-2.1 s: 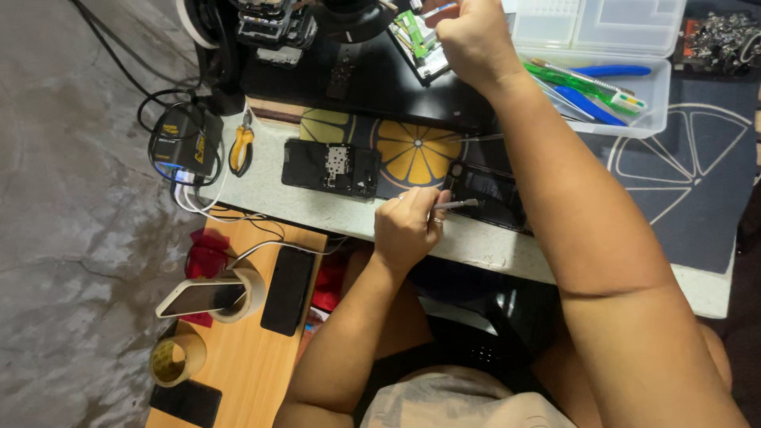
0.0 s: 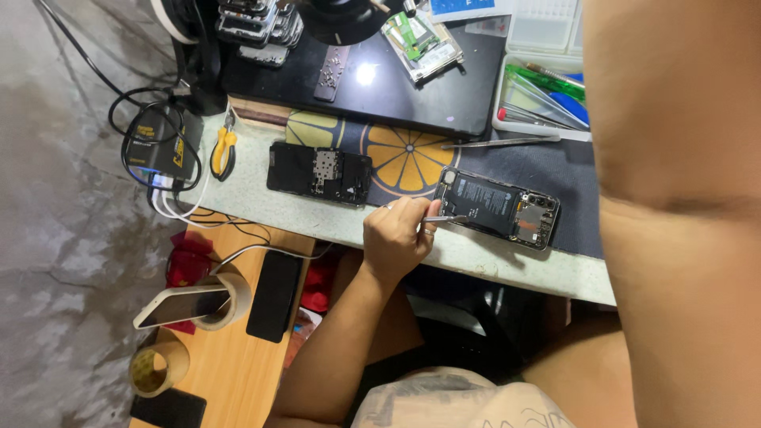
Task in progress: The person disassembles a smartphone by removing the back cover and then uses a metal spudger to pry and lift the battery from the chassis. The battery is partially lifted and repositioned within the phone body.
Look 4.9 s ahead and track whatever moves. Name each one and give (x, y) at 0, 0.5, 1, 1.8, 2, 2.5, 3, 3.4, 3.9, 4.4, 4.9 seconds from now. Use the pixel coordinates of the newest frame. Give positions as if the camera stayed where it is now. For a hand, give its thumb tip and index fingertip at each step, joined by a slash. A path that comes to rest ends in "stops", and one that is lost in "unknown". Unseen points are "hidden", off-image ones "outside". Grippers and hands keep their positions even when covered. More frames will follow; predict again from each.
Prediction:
opened smartphone with exposed battery: (497, 208) (497, 208) (497, 208) (492, 204) (497, 207) (502, 201) (503, 203) (502, 203) (514, 211) stops
flat metal spudger: (440, 219) (440, 217) (411, 224) (378, 190) (407, 176) (477, 145) (495, 91) (472, 92) (506, 116) (485, 142) (509, 148)
slim metal tweezers: (504, 141) (504, 141) (504, 141) (504, 141) (504, 141) (504, 141) (504, 141) (504, 141) (504, 141) (504, 141) (586, 131)
left hand: (437, 203)/(425, 209) (435, 202)/(424, 206) (422, 204)/(421, 200) (401, 188)/(389, 170) (418, 177)/(421, 157) (475, 152)/(488, 132) (480, 106)/(490, 72) (475, 99)/(471, 53) (510, 128)/(515, 73) (475, 142)/(473, 139) (487, 140)/(484, 144)

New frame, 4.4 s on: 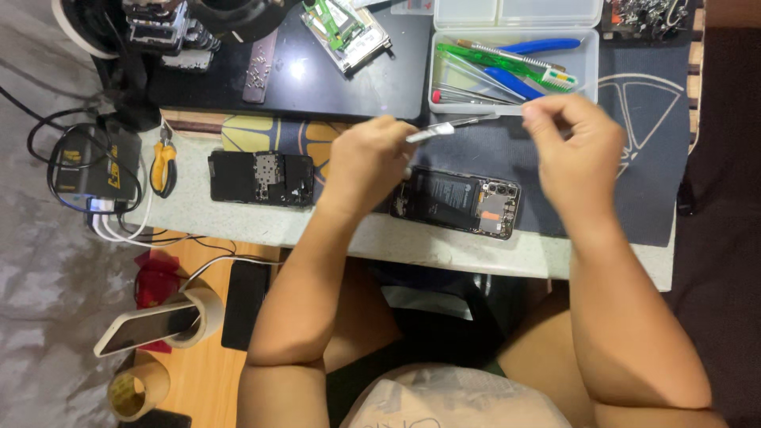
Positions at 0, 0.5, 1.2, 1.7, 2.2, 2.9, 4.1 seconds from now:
flat metal spudger: (422, 134) (451, 137) (405, 208) (392, 197) (387, 221) hidden (459, 169)
slim metal tweezers: (468, 120) (470, 122) (425, 173) (417, 169) (411, 184) (229, 64) (235, 72)
left hand: (413, 136)/(409, 133) (429, 131)/(426, 136) (389, 184)/(382, 178) (379, 181)/(376, 178) (367, 191)/(370, 183) (224, 73)/(220, 67) (455, 191)/(463, 179)
right hand: (525, 109)/(528, 106) (500, 132)/(501, 117) (462, 178)/(449, 167) (457, 167)/(447, 156) (445, 194)/(435, 172) (454, 174)/(458, 153) (472, 161)/(486, 146)

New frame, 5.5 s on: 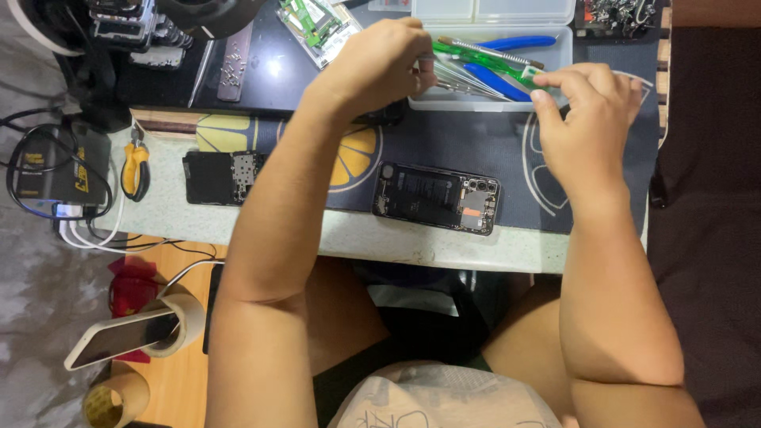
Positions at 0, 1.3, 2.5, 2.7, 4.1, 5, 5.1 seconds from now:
opened smartphone with exposed battery: (436, 199) (436, 199) (436, 199) (436, 199) (436, 199) (415, 194) (417, 194)
flat metal spudger: (419, 68) hidden (387, 39) (395, 31) (364, 84) stops
red-capped precision screwdriver: (458, 88) (458, 88) (458, 88) (458, 88) (314, 168) (350, 156) (352, 155)
left hand: (425, 69)/(419, 59) (453, 39)/(480, 19) (382, 72)/(380, 72) (402, 72)/(405, 54) (316, 170)/(300, 162) (362, 160)/(343, 151) (360, 158)/(343, 148)
right hand: (535, 99)/(535, 90) (525, 93)/(536, 92) (446, 120)/(460, 98) (449, 121)/(460, 92) (445, 140)/(456, 112) (400, 219)/(397, 173) (401, 219)/(398, 173)

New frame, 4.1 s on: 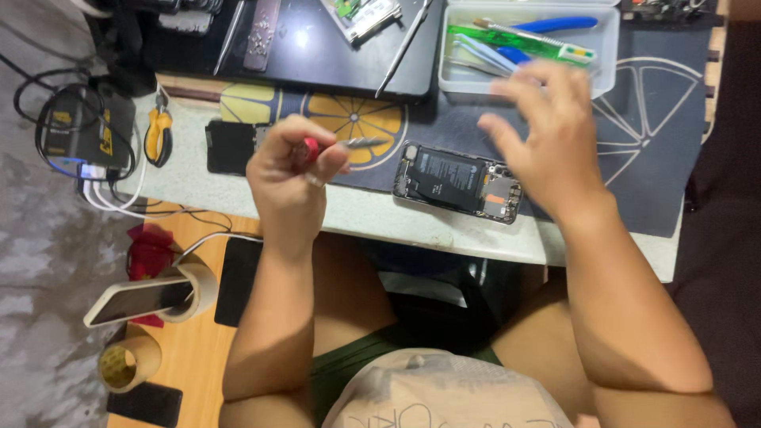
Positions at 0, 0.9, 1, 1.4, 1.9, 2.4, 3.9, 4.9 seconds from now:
opened smartphone with exposed battery: (458, 182) (441, 179) (443, 179) (444, 181) (447, 181) (455, 164) (459, 181) (456, 174)
red-capped precision screwdriver: (347, 144) (383, 133) (385, 132) (390, 130) (391, 135) (341, 179) (381, 185) (399, 155)
left hand: (346, 146)/(331, 136) (393, 139)/(376, 128) (391, 137)/(376, 125) (399, 134)/(384, 121) (394, 141)/(374, 119) (355, 185)/(301, 187) (391, 187)/(401, 190) (396, 154)/(401, 132)
right hand: (481, 124)/(496, 93) (426, 203)/(427, 155) (426, 203)/(427, 155) (428, 204)/(427, 157) (484, 232)/(461, 157) (489, 201)/(491, 165) (490, 224)/(480, 159) (509, 210)/(491, 129)

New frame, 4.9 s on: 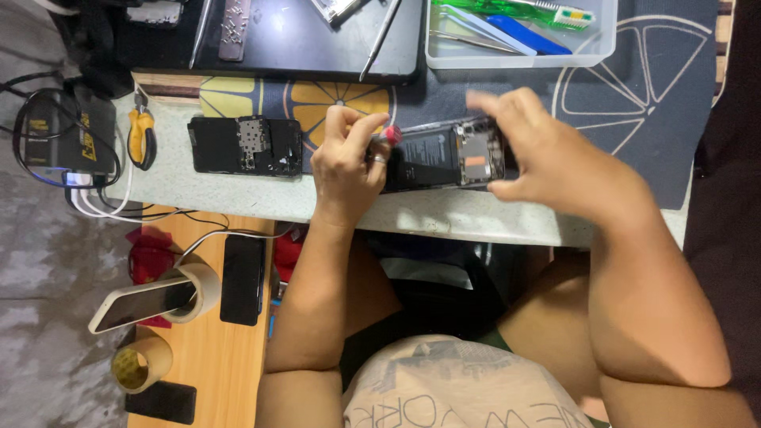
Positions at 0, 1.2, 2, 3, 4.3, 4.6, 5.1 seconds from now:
opened smartphone with exposed battery: (445, 156) (448, 142) stops
red-capped precision screwdriver: (380, 140) (397, 170) (399, 173) (383, 121) (388, 121) stops
left hand: (380, 141)/(382, 117) (414, 154)/(403, 153) (416, 155)/(403, 157) (371, 132)/(378, 113) stops
right hand: (501, 188)/(476, 105) (490, 93)/(478, 72) (492, 92)/(478, 70) (479, 128)/(467, 58) (482, 114)/(468, 63) stops

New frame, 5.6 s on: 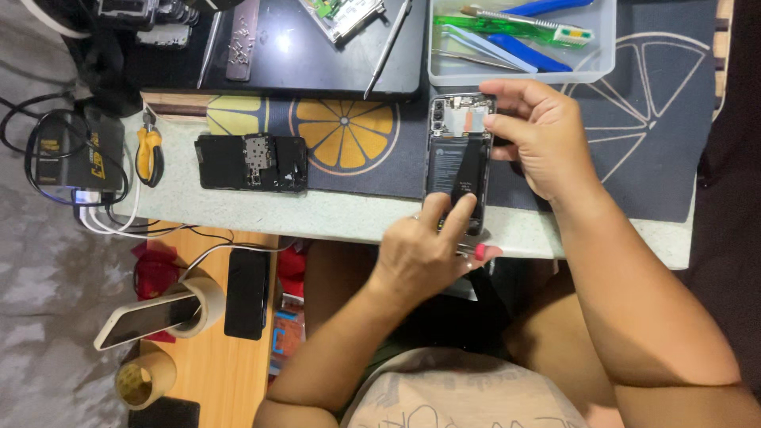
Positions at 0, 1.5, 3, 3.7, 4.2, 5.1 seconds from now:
opened smartphone with exposed battery: (459, 163) (484, 181) (471, 172) (476, 184) (464, 183) (454, 156)
flat metal spudger: (388, 48) (388, 48) (388, 48) (388, 48) (388, 48) (334, 138)
red-capped precision screwdriver: (466, 250) (474, 285) (424, 64) (466, 61) stops
left hand: (473, 245)/(467, 198) (500, 251)/(479, 224) (407, 87)/(425, 66) (550, 346)/(599, 343) (387, 52)/(383, 37) (312, 156)/(304, 150)
right hand: (488, 118)/(484, 89) (493, 112)/(484, 93) (528, 167)/(526, 156) (533, 178)/(530, 166) (516, 183)/(510, 167) (502, 149)/(509, 137)

